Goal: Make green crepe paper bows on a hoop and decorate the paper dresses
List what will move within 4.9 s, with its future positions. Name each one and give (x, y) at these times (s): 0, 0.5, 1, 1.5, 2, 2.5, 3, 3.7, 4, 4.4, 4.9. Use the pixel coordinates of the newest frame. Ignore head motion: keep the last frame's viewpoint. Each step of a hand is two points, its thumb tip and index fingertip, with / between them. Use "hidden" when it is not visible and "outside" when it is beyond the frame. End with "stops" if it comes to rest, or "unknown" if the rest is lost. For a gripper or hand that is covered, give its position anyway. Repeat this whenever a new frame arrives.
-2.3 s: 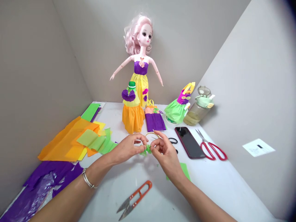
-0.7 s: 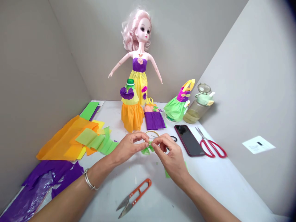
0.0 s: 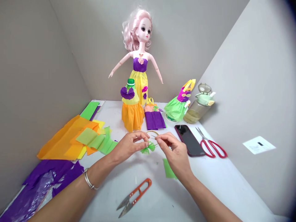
green crepe paper bow: (149, 147) (150, 147) (149, 147) (149, 149) (147, 146) (136, 155) (133, 153) stops
thin white tape roll (hoop): (152, 138) (152, 138) (152, 138) (152, 138) (152, 138) (151, 138) (148, 134) (146, 140) (152, 134) (151, 135) (146, 139)
left hand: (151, 143)/(147, 145) (151, 146)/(149, 145) (151, 146)/(150, 144) (152, 146)/(149, 146) (147, 140)/(145, 142) (139, 148)/(139, 152) (138, 135)/(139, 130) (141, 134)/(145, 134) (143, 137)/(144, 135) (143, 137)/(146, 138) (142, 136)/(142, 139)
right hand: (157, 139)/(155, 143) (152, 146)/(152, 146) (153, 146)/(153, 148) (153, 147)/(153, 148) (152, 144)/(151, 145) (157, 146)/(151, 144) (154, 142)/(152, 143) (154, 147)/(148, 149) (153, 145)/(150, 147) (151, 148)/(148, 146) (150, 149)/(147, 151)

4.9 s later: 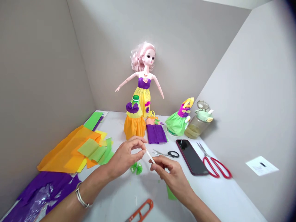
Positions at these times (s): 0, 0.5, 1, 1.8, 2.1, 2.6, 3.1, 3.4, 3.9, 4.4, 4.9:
thin white tape roll (hoop): (149, 155) (149, 158) (148, 157) (147, 162) (142, 164) (138, 169) (139, 176) (138, 176) (138, 157) (146, 164) (159, 158)
black-handled scissors: (167, 155) (167, 155) (167, 155) (167, 156) (167, 158) (157, 165) (155, 170) (156, 172) (164, 158) stops
left hand: (146, 151)/(145, 154) (145, 155)/(143, 154) (143, 152)/(140, 153) (143, 151)/(141, 151) (140, 152)/(137, 153) (137, 157)/(135, 158) (143, 164)/(139, 166) (143, 163)/(139, 165) (138, 144)/(135, 146) (146, 150)/(143, 152) (146, 150)/(143, 152)
right hand: (152, 165)/(150, 167) (152, 166)/(149, 171) (152, 167)/(149, 170) (175, 162)/(167, 152) (175, 163)/(167, 157) (169, 175)/(157, 164) (168, 176)/(155, 169) (167, 183)/(155, 170) (171, 163)/(165, 156) (154, 165)/(149, 166) (162, 154)/(156, 153)

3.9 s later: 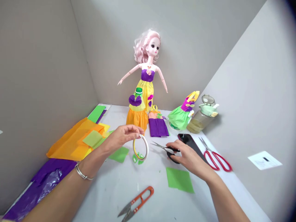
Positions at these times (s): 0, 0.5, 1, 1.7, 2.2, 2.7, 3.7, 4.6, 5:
green crepe paper bow: (138, 158) (138, 158) (138, 158) (138, 158) (138, 158) (138, 158) (145, 162) (155, 147) (158, 149)
thin white tape roll (hoop): (141, 147) (148, 155) (161, 150) (162, 151) stops
left hand: (141, 135)/(138, 137) (149, 142)/(146, 143) (148, 142)/(146, 143) (152, 150)/(153, 152) (152, 153)/(155, 154) (134, 151)/(139, 149) (139, 161)/(142, 162) (148, 147)/(149, 147) (151, 151)/(152, 151)
right hand: (172, 155)/(166, 148) (157, 156)/(151, 156) (164, 146)/(158, 145) (157, 151)/(155, 160) (157, 153)/(159, 157) (155, 156)/(153, 144) (154, 159)/(154, 141) (157, 153)/(165, 136) (161, 152)/(167, 135)

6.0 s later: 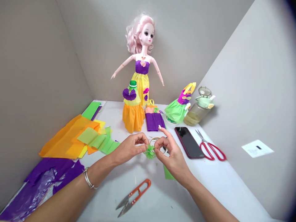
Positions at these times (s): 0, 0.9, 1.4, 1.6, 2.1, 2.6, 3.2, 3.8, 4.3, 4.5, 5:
green crepe paper bow: (150, 151) (150, 150) (151, 147) (151, 147) (151, 148) (151, 144) (153, 150) stops
left hand: (150, 147)/(148, 147) (151, 145)/(148, 145) (151, 142)/(148, 144) (151, 143)/(149, 145) (155, 147)/(150, 144) (151, 143)/(146, 140) (154, 147)/(149, 145) (154, 147)/(150, 144) (154, 146)/(150, 144) (152, 143)/(149, 141) (151, 145)/(152, 145)
right hand: (155, 147)/(160, 128) (158, 145)/(159, 133) (155, 146)/(155, 151) (155, 146)/(155, 150) (155, 147)/(155, 153) (159, 145)/(159, 150) (154, 149)/(155, 151) stops

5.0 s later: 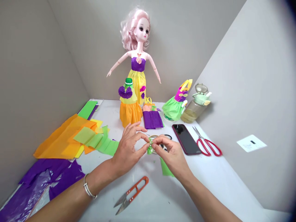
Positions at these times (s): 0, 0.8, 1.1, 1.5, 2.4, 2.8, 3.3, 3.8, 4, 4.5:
green crepe paper bow: (150, 147) (149, 148) (149, 148) (149, 146) (150, 141) (147, 149) (147, 152) (149, 149) stops
left hand: (148, 143)/(149, 142) (148, 143)/(149, 145) (147, 142)/(148, 145) (146, 139)/(145, 141) (145, 139)/(144, 141) (143, 150)/(145, 150) (143, 151)/(146, 151) (148, 146)/(149, 147) stops
right hand: (154, 144)/(153, 147) (153, 145)/(153, 148) (152, 145)/(152, 147) (154, 144)/(154, 145) (156, 139)/(155, 141) (152, 148)/(150, 142) (150, 150)/(151, 154) (152, 146)/(151, 149) stops

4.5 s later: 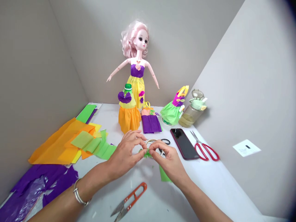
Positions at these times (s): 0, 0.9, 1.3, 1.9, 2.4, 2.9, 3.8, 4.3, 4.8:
left hand: (147, 150)/(147, 151) (148, 153)/(146, 154) (147, 149)/(146, 150) (146, 150)/(147, 151) (146, 148)/(146, 151) (145, 144)/(144, 147) (146, 149)/(145, 150) (140, 139)/(138, 142) (144, 144)/(143, 145)
right hand: (151, 151)/(150, 155) (150, 153)/(150, 157) (151, 150)/(151, 154) (150, 151)/(150, 154) (150, 151)/(149, 154) (152, 148)/(152, 151) (150, 150)/(149, 153) (155, 145)/(154, 147) (153, 146)/(152, 148)

